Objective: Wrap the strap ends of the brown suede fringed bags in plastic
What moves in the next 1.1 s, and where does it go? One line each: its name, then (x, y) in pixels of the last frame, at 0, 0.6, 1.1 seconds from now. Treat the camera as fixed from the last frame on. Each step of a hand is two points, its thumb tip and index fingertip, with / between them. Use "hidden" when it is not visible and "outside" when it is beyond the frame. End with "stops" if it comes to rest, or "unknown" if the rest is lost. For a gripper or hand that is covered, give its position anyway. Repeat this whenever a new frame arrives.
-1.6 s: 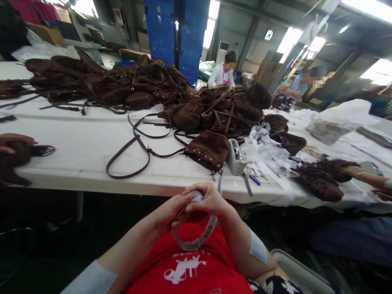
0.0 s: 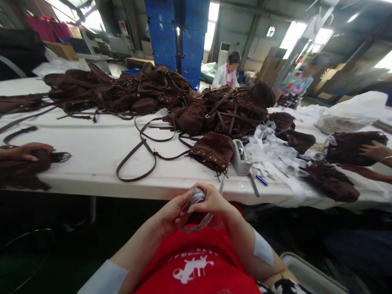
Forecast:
plastic-wrapped bag strap: (197, 198) (199, 192) (200, 189)
left hand: (192, 192)/(193, 206) (199, 190)/(197, 202) (201, 192)/(201, 185)
right hand: (188, 214)/(189, 194) (201, 193)/(203, 195) (194, 190)/(199, 203)

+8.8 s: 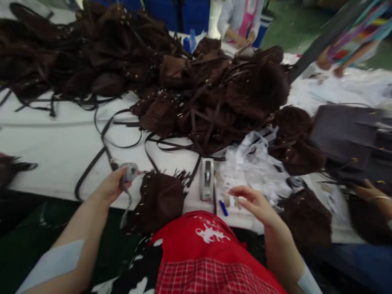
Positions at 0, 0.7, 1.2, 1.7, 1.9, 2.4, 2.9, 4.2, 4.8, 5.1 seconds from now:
plastic-wrapped bag strap: (129, 172) (124, 189) (103, 222) (64, 284) outside (104, 278) (97, 274) (120, 253) (110, 245) (92, 246)
left hand: (132, 167)/(136, 170) (123, 186)/(133, 184) unknown
right hand: (241, 197)/(234, 191) (155, 243)/(150, 241) unknown

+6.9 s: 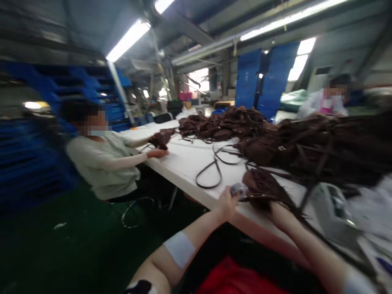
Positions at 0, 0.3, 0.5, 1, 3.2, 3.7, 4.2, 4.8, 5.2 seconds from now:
brown suede fringed bag: (267, 190) (274, 202) (274, 202) (277, 204) stops
plastic-wrapped bag strap: (239, 191) (235, 205) (239, 209) (251, 242) hidden (266, 244) (267, 241) (266, 243) (267, 250)
small paper strip: hidden hidden hidden hidden outside outside (306, 270) (289, 270) outside
left hand: (238, 194)/(236, 194) (235, 206)/(231, 205) (240, 216)/(237, 208) (240, 249)/(249, 236) unknown
right hand: (268, 211)/(263, 202) (266, 232)/(266, 231) (265, 229)/(266, 238) (254, 239)/(252, 246) outside outside (335, 289)/(326, 283) (294, 284)/(291, 277) (277, 265)/(269, 263)

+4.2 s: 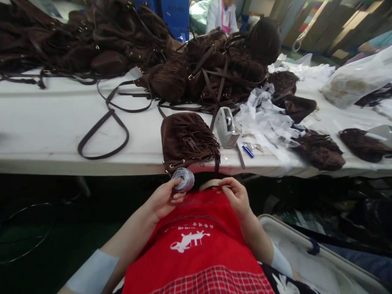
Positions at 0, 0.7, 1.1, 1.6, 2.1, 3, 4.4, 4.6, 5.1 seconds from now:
plastic-wrapped bag strap: (183, 180) (182, 182) (184, 187) (182, 184) (180, 182) (180, 179) (178, 178) (176, 176) (175, 172)
small paper strip: (210, 184) (201, 189) (203, 206) hidden hidden hidden hidden hidden (175, 188)
left hand: (182, 181)/(184, 184) (183, 183)/(182, 188) (182, 186)/(182, 189) (177, 178)/(182, 186) (180, 177)/(186, 189) (177, 176)/(182, 183) (176, 175)/(181, 181) (177, 173)/(179, 180) (177, 170)/(176, 181)
right hand: (224, 186)/(220, 184) (203, 197)/(202, 192) (192, 194)/(188, 193) (185, 183)/(182, 185) (180, 183)/(183, 188) (183, 181)/(186, 184) (187, 186)/(189, 180) (187, 198)/(184, 188) (176, 189)/(169, 188)

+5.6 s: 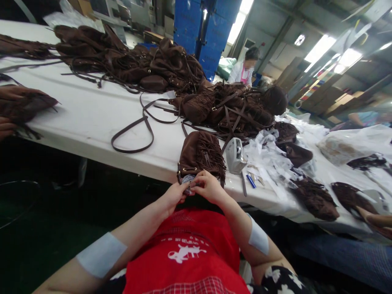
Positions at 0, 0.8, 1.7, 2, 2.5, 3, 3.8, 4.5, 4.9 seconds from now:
plastic-wrapped bag strap: (189, 183) (198, 174) (192, 181) (190, 182) (192, 183) (190, 189) (193, 187) stops
left hand: (194, 182)/(193, 186) (203, 180)/(205, 169) (197, 189)/(195, 184) (195, 191)/(193, 185) (196, 189)/(194, 187) (186, 178)/(189, 181) (196, 190)/(193, 194) (195, 188)/(193, 191) (191, 189)/(195, 188)
right hand: (192, 189)/(190, 184) (200, 170)/(199, 172) (197, 183)/(194, 184) (195, 185)/(193, 184) (195, 188)/(193, 188) (193, 189)/(195, 193) (195, 190)/(196, 192) (192, 193)/(191, 194) (193, 198)/(192, 195)

